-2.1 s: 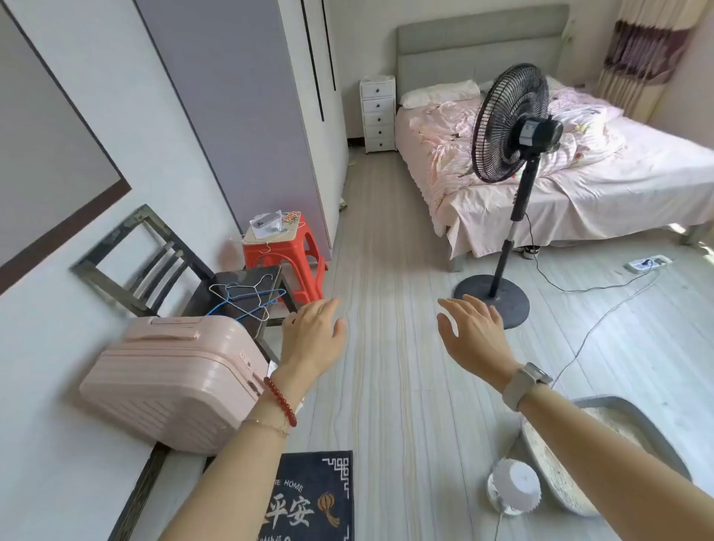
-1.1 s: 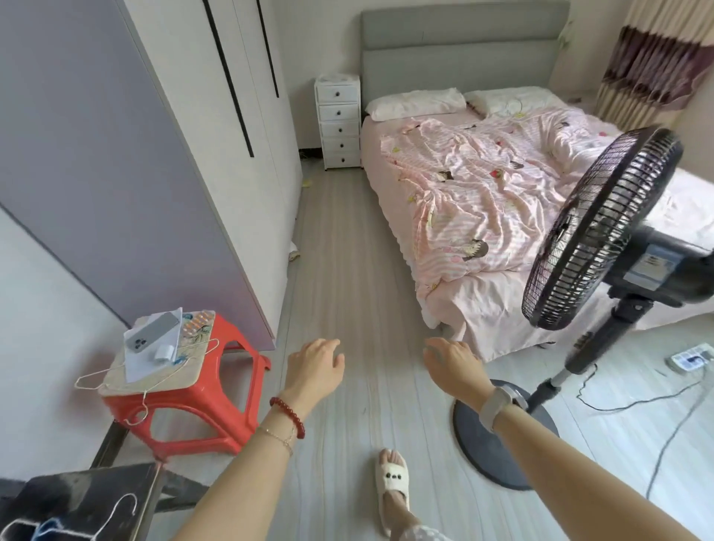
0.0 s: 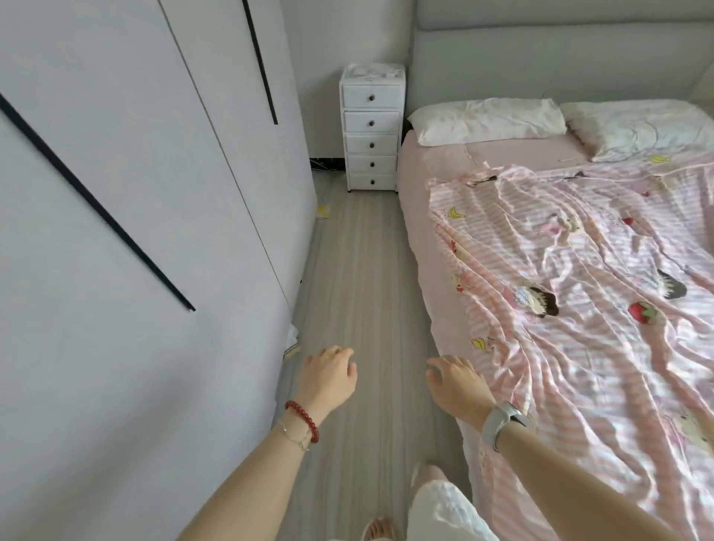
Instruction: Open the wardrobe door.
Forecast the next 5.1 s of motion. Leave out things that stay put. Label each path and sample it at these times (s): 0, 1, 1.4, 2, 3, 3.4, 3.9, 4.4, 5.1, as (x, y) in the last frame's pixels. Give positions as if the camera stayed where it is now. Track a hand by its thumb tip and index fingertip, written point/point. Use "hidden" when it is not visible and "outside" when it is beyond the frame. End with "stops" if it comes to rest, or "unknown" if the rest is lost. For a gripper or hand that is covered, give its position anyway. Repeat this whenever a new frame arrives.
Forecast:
wardrobe door with long black handle: (84, 323) (84, 323) outside outside hidden hidden hidden hidden hidden
plain wardrobe door with lilac inside: (162, 201) (162, 201) (162, 201) (162, 201) (162, 201) (162, 201) (89, 22) (272, 55) (252, 18)
left hand: (351, 358)/(351, 347) outside outside (137, 90)/(177, 108) (179, 327)/(71, 344) (34, 146)/outside (98, 94)/(2, 40) (321, 39)/outside (337, 25)/outside
right hand: (436, 370)/(432, 368) (42, 98)/outside (77, 117)/outside (207, 189)/(155, 184) (187, 276)/(138, 280) (124, 133)/(77, 103) (144, 131)/(108, 78) (307, 78)/(286, 72) (372, 36)/(368, 9)

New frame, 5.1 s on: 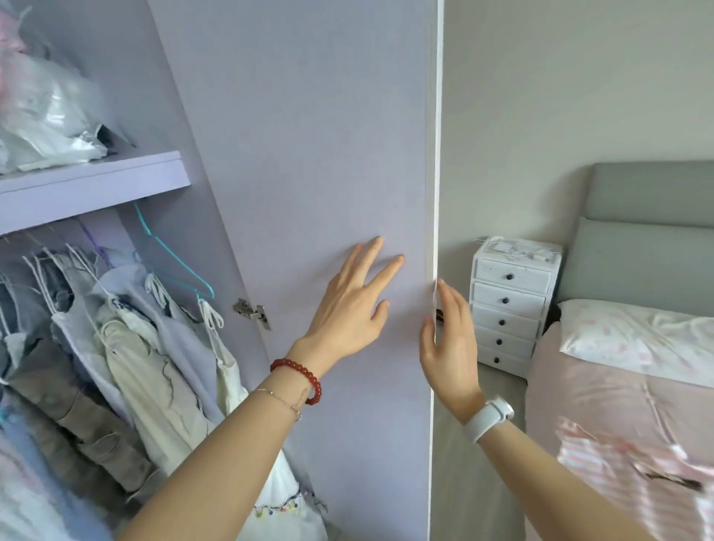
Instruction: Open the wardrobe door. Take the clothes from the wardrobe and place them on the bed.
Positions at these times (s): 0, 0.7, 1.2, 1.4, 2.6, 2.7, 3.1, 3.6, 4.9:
plain wardrobe door with lilac inside: (329, 245) (341, 269) stops
white sundress on teal hanger: (248, 435) (248, 435) (246, 415) (242, 413) outside outside outside hidden hidden
left hand: (382, 297)/(397, 253) (159, 301)/(163, 280) (145, 306)/(143, 300) (145, 305)/(143, 300) (469, 359)/(470, 355) (544, 386)/(548, 384) outside unknown
right hand: (432, 314)/(435, 281) (207, 280)/(207, 264) (171, 265)/(178, 271) (185, 264)/(192, 269) (621, 469)/(626, 444) outside unknown

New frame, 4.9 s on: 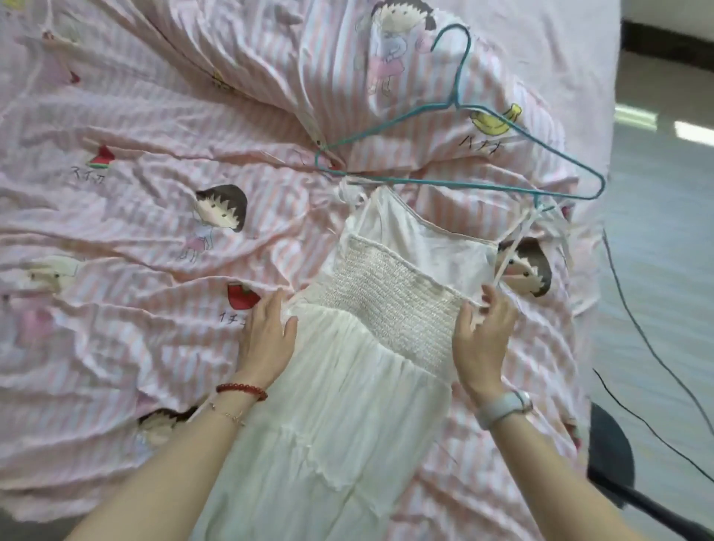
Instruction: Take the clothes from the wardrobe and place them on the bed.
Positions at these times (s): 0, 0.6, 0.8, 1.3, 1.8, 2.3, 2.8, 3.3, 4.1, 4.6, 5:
white sundress on teal hanger: (351, 385) (375, 410) (398, 418) (394, 429) stops
gray lettered sweater on purple hanger: hidden hidden hidden hidden hidden hidden hidden hidden hidden outside (96, 444)
left hand: (291, 315)/(279, 288) (296, 398)/(293, 364) (323, 398)/(314, 366) (67, 539)/(51, 482) unknown
right hand: (465, 305)/(480, 284) (485, 447)/(497, 425) (522, 454)/(522, 435) (224, 486)/(229, 424) unknown

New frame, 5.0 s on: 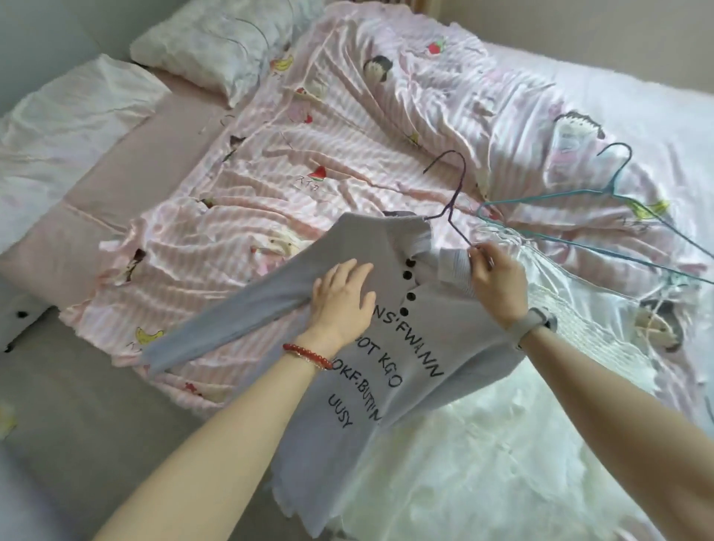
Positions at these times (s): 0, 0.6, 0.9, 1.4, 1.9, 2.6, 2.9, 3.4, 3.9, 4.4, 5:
gray lettered sweater on purple hanger: (368, 351) (401, 325) (399, 318) (382, 308) stops
left hand: (370, 287)/(367, 258) (403, 323)/(399, 295) (371, 289)/(367, 266) outside unknown
right hand: (474, 250)/(471, 250) (462, 259)/(469, 241) (440, 256)/(444, 237) (105, 471)/(85, 448) unknown

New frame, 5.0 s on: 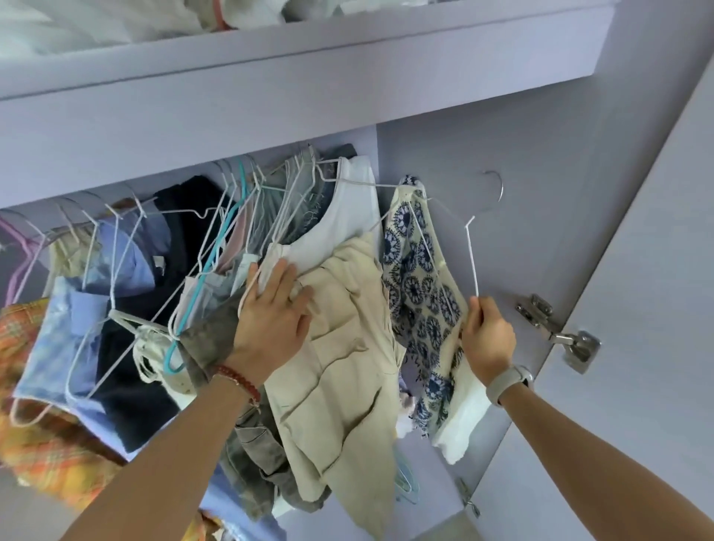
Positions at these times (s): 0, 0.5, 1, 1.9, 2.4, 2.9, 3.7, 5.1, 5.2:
blue and white crochet top on white hanger: (426, 312) (514, 448) outside hidden hidden hidden hidden hidden hidden
beige trousers on white hanger: (335, 379) (335, 379) (335, 379) (335, 379) (335, 379) (335, 379) (335, 379) (451, 378) (470, 431)
left hand: (304, 312)/(305, 287) (437, 319)/(445, 276) outside unknown
right hand: (473, 297)/(469, 313) (643, 487)/(627, 499) unknown

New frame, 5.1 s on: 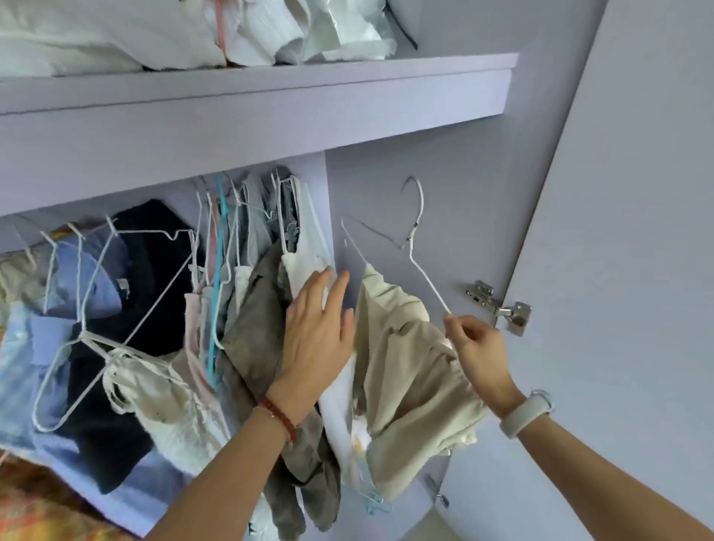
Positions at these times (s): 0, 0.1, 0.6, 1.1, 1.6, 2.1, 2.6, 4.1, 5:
beige trousers on white hanger: (413, 379) (442, 432) outside hidden outside outside outside outside hidden
white tank top on hanger: (318, 312) (318, 312) (318, 312) (318, 312) (318, 312) (318, 312) (318, 312) (318, 312) (332, 365)
left hand: (347, 309)/(341, 274) (385, 326)/(375, 280) outside outside outside outside outside (583, 515)/(588, 479) (242, 334)/(216, 289)
right hand: (444, 313)/(447, 344) (481, 349)/(492, 382) outside unknown

